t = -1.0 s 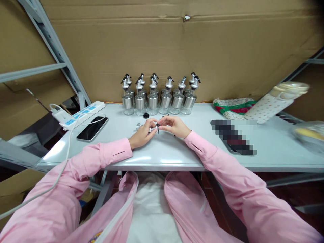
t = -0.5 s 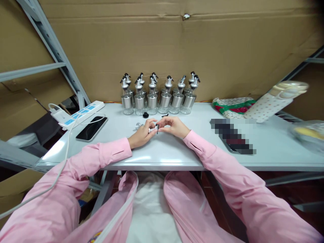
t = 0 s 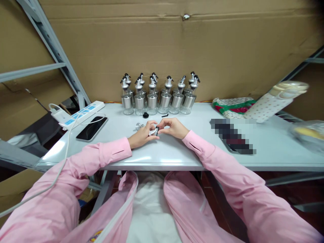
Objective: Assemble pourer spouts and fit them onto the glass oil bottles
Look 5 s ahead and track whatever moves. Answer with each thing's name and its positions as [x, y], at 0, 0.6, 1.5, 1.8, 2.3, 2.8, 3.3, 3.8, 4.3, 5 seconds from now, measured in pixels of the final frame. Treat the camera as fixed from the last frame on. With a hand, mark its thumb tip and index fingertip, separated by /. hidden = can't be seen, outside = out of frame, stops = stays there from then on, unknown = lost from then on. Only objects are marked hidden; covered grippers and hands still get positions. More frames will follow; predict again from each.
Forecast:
right hand: [157, 134]/[159, 129] [156, 136]/[159, 130] [157, 132]/[158, 128] [157, 132]/[158, 128] [159, 128]/[156, 125] [159, 127]/[157, 125] [159, 131]/[154, 125] [160, 133]/[154, 126] stops

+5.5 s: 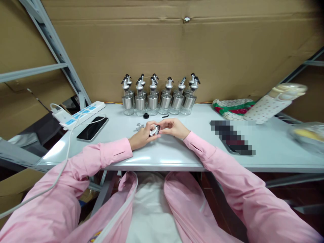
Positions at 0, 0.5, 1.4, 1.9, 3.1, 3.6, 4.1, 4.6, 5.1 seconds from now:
left hand: [159, 136]/[157, 125] [160, 138]/[157, 126] [160, 139]/[158, 125] [159, 139]/[157, 127] [158, 139]/[156, 127] [161, 130]/[156, 131] [157, 122]/[155, 136] [155, 127]/[156, 133] [153, 120]/[155, 131]

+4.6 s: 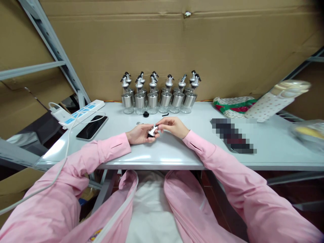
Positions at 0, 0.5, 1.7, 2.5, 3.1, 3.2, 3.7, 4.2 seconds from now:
left hand: [155, 125]/[156, 131] [153, 119]/[155, 130] [155, 119]/[155, 129] [155, 118]/[156, 129] stops

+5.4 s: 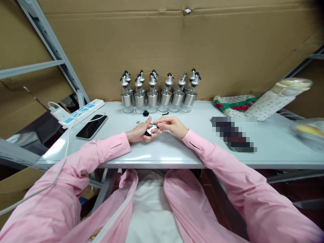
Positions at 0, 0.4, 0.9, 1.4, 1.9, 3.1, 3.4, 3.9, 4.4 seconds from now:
silver pourer spout with black stopper: [150, 130] [150, 131] [150, 132] [152, 129] [155, 127] [153, 125] [153, 124] [149, 118] [161, 106]
black spout lever: [154, 125] [154, 125] [154, 128] [156, 123] [157, 127] [154, 119] [154, 119] [146, 111] [159, 97]
glass oil bottle with steel sleeve: hidden hidden hidden hidden hidden [185, 90] [182, 80] [177, 99] [160, 135]
left hand: [153, 115]/[155, 132] [153, 116]/[155, 133] [154, 124]/[156, 133] [156, 122]/[154, 131] [158, 125]/[156, 130] [159, 128]/[157, 127] [158, 125]/[158, 127] [153, 118]/[154, 120] [162, 109]/[166, 106]
right hand: [157, 127]/[154, 124] [157, 128]/[154, 125] [157, 130]/[154, 128] [157, 123]/[154, 123] [157, 124]/[158, 126] [182, 81]/[179, 79] [187, 62]/[187, 63] [203, 71]/[199, 72] [161, 121]/[167, 105]

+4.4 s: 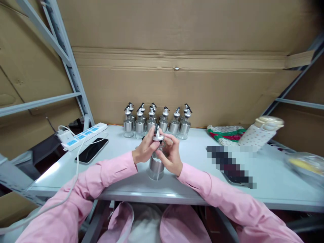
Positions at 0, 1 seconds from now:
black spout lever: [156, 129] [163, 135]
left hand: [159, 140]/[162, 136] [168, 159]/[167, 136]
right hand: [158, 150]/[163, 136] [157, 154]/[163, 143]

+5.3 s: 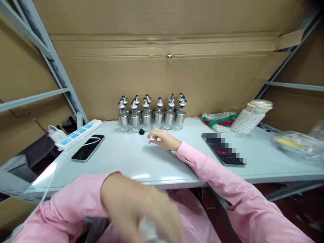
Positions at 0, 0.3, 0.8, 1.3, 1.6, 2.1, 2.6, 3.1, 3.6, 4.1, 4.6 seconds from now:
bare silver pourer spout: [150, 140] [153, 138] [155, 140] [155, 142] [155, 143] [154, 145] [155, 143] stops
small black spout cap: hidden [170, 149] [170, 149] [170, 149] [170, 151] [168, 152] [158, 136] stops
right hand: [151, 141]/[148, 139] [154, 139]/[152, 134] [155, 140]/[156, 136] [175, 154]/[169, 148] [171, 153]/[165, 149] [170, 156]/[166, 153] [159, 139]/[157, 136] [159, 138]/[158, 137] [157, 137]/[155, 137] [156, 138]/[151, 137] [157, 138]/[152, 138]

